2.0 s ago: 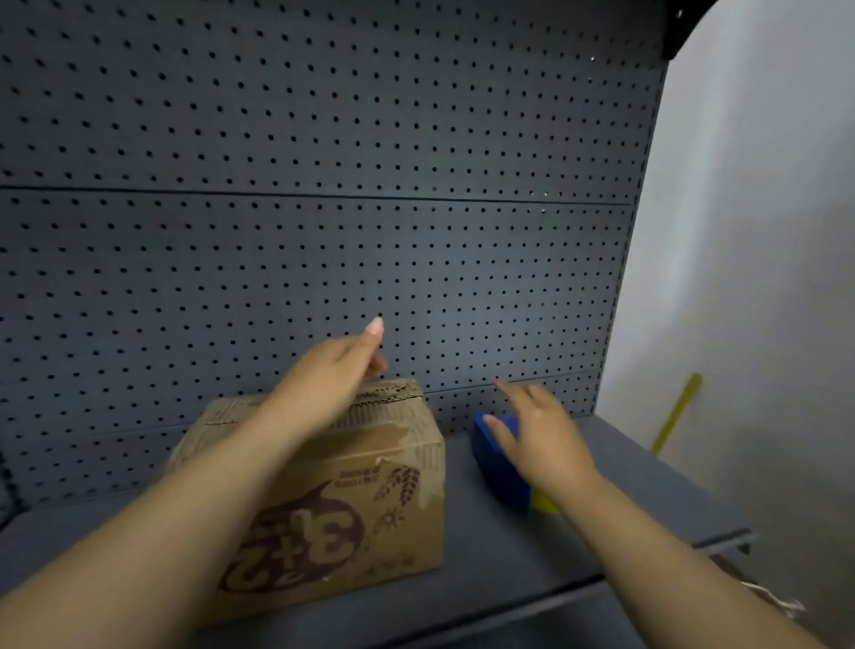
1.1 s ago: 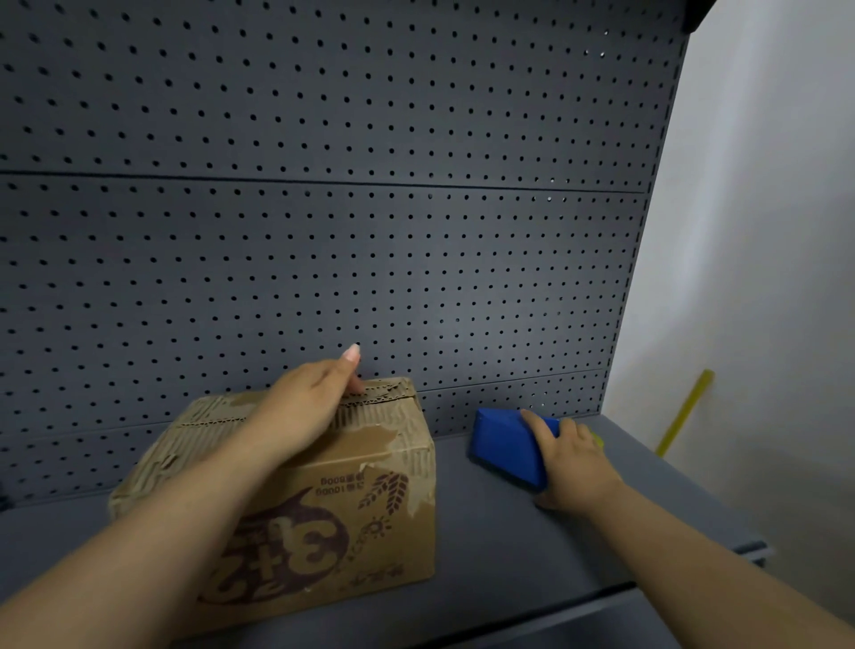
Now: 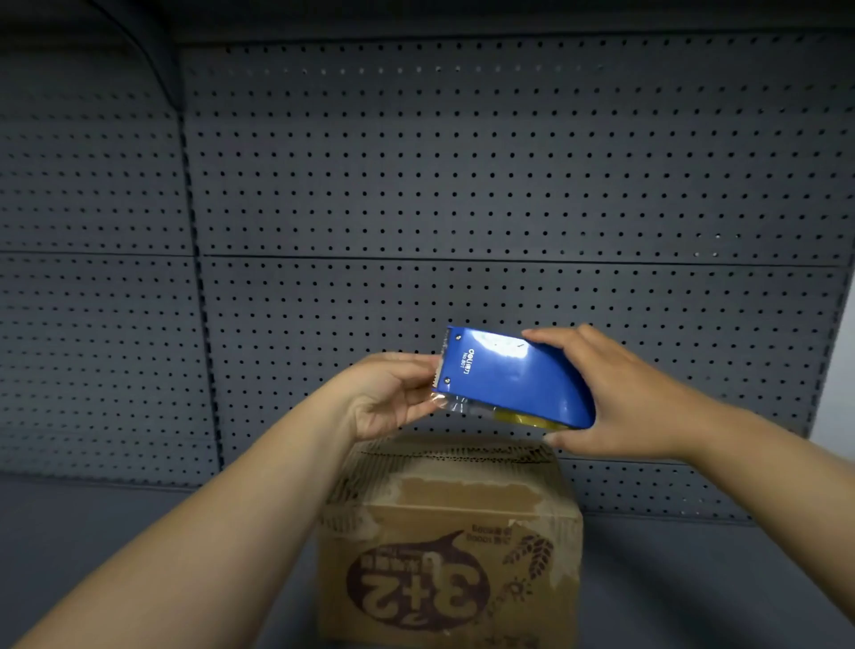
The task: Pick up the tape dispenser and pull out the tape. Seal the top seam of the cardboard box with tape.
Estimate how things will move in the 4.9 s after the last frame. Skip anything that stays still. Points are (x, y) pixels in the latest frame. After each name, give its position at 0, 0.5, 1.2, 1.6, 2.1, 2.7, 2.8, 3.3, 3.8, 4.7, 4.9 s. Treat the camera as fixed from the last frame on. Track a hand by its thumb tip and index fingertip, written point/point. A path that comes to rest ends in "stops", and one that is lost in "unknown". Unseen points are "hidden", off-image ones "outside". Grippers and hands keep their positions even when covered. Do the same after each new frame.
blue tape dispenser with yellowish tape roll: (517, 381) (512, 373) (572, 352) (562, 368) (508, 408) (514, 414) (514, 414) (521, 417) (532, 424) (672, 481) (664, 490)
left hand: (438, 372)/(449, 366) (439, 378)/(446, 370) (404, 313)/(406, 322) (308, 329)/(310, 335) (325, 442)/(328, 449) (336, 497)/(332, 502) (324, 508)/(323, 520) (426, 438)/(426, 422) (422, 442)/(423, 425) (420, 449)/(414, 425) (498, 444)/(489, 409)
right hand: (537, 441)/(516, 328) (542, 423)/(501, 315) (598, 420)/(558, 290) (594, 429)/(548, 309) (534, 458)/(494, 364) (547, 443)/(491, 359) (548, 440)/(490, 358) (550, 436)/(483, 378) (574, 442)/(488, 379) (702, 504)/(627, 424) (691, 510)/(616, 434)

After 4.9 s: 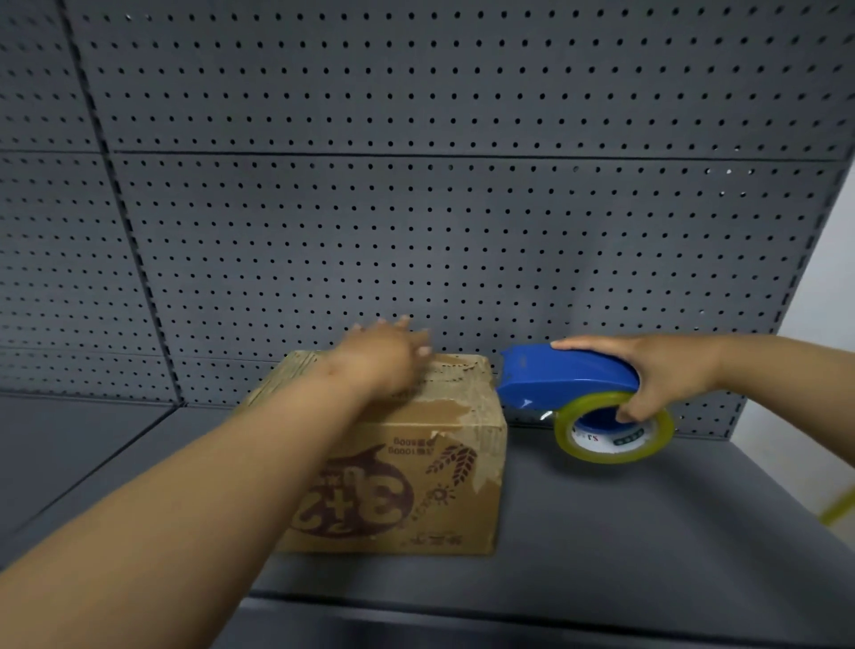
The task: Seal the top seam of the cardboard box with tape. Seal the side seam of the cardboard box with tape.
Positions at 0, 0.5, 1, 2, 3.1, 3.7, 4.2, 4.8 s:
blue tape dispenser with yellowish tape roll: (583, 397) (600, 390) (637, 397) (602, 332) (344, 232) (234, 235) outside outside
left hand: (426, 354)/(426, 321) (481, 382)/(471, 360) (479, 380)/(470, 361) (512, 389)/(521, 379) (323, 207)/(327, 209) (274, 198)/(267, 197) (156, 191)/(141, 207) (180, 245)/(164, 259)
right hand: (614, 419)/(546, 343) (635, 435)/(574, 335) (680, 431)/(586, 359) (603, 353)/(583, 276) (327, 280)/(369, 169) (212, 296)/(260, 169) outside outside/(16, 310)

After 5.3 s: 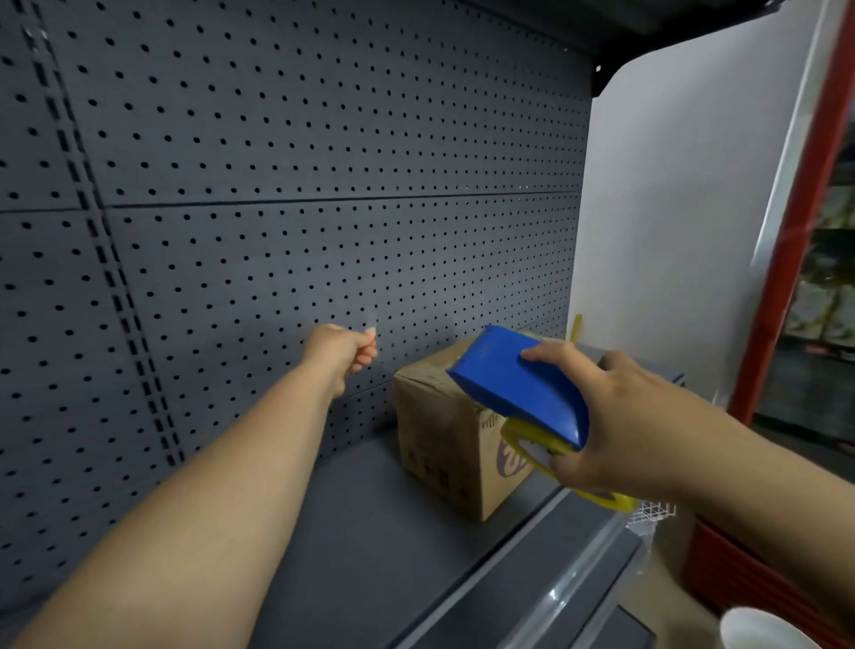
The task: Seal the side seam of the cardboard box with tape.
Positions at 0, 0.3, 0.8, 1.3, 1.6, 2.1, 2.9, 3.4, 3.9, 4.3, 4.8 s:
blue tape dispenser with yellowish tape roll: (529, 408) (507, 403) (511, 422) (514, 428) (542, 456) (615, 522) (603, 520) (608, 507) (611, 509) (633, 517) (655, 398)
left hand: (373, 334)/(373, 345) (394, 354)/(390, 368) (382, 365)/(388, 388) (420, 374)/(432, 371) (421, 375)/(430, 375) (424, 377)/(424, 365) (471, 384)/(433, 370) (469, 387)/(431, 373) (474, 388)/(436, 372) (471, 376)/(438, 368) (514, 441)/(461, 377)
right hand: (527, 463)/(514, 347) (506, 444)/(490, 349) (502, 453)/(495, 364) (515, 491)/(504, 377) (542, 523)/(533, 396) (611, 584)/(580, 447) (570, 506)/(541, 451) (581, 520)/(547, 468) (571, 514)/(543, 471) (598, 524)/(566, 473) (640, 407)/(631, 328)

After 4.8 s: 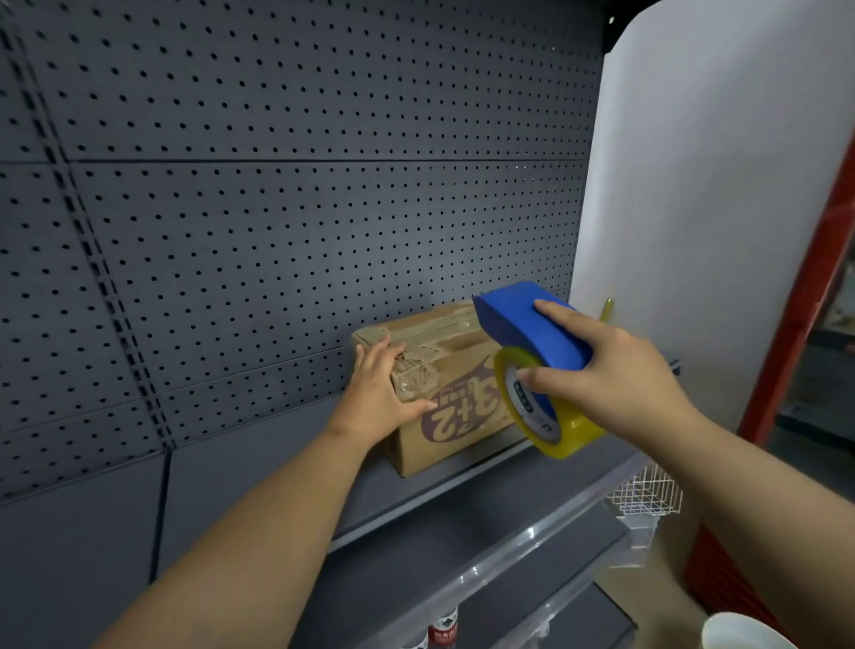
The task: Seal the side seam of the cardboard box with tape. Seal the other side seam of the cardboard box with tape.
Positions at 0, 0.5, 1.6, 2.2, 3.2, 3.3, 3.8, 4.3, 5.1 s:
blue tape dispenser with yellowish tape roll: (540, 361) (518, 295) (532, 240) (563, 251) (638, 283) (624, 290) (585, 316) (575, 329) (590, 344)
left hand: (437, 401)/(399, 338) (425, 386)/(400, 341) (480, 209)/(484, 210) (507, 220)/(517, 215) (493, 205)/(494, 209) (488, 222)/(487, 227) (483, 291)/(478, 292) (472, 307)/(469, 314) (507, 306)/(492, 323)
right hand: (519, 368)/(529, 291) (502, 304)/(526, 229) (515, 273)/(534, 202) (538, 273)/(569, 213) (622, 287)/(636, 234) (606, 291)/(620, 243) (567, 312)/(584, 276) (557, 327)/(580, 289) (575, 360)/(587, 302)

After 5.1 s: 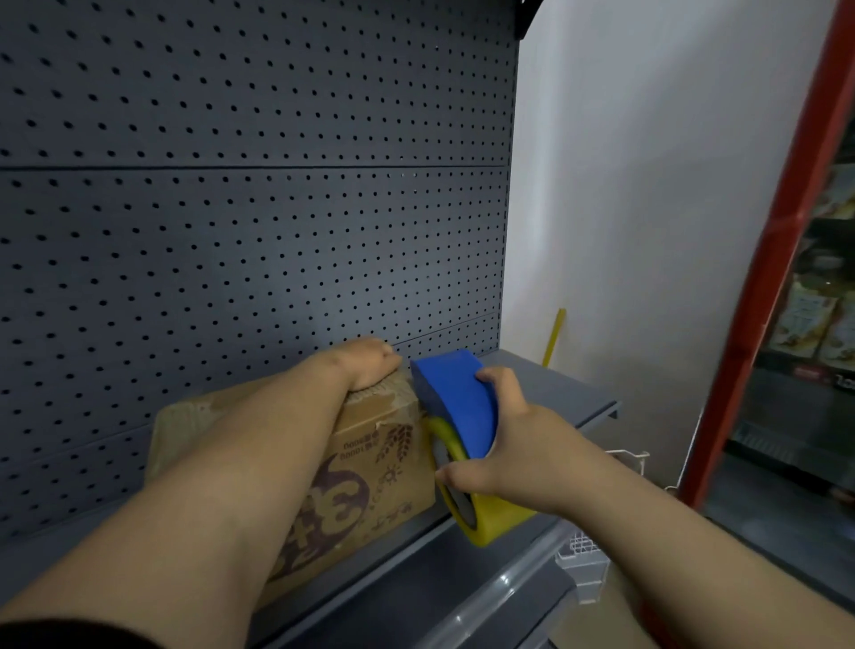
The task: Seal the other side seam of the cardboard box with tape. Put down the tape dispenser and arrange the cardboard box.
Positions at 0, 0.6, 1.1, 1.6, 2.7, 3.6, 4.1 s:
blue tape dispenser with yellowish tape roll: (465, 435) (534, 527) (528, 520) (560, 512) (565, 512) (481, 378) (455, 401)
left hand: (394, 355)/(381, 374) (398, 348)/(372, 345) (432, 389)/(389, 360) (432, 389)/(389, 360) (432, 404)/(391, 366) (426, 430)/(387, 351) (421, 380)/(381, 334)
right hand: (436, 468)/(468, 367) (496, 566)/(496, 436) (473, 525)/(472, 414) (505, 502)/(471, 407) (491, 492)/(468, 452) (457, 374)/(463, 335) (443, 358)/(433, 339)

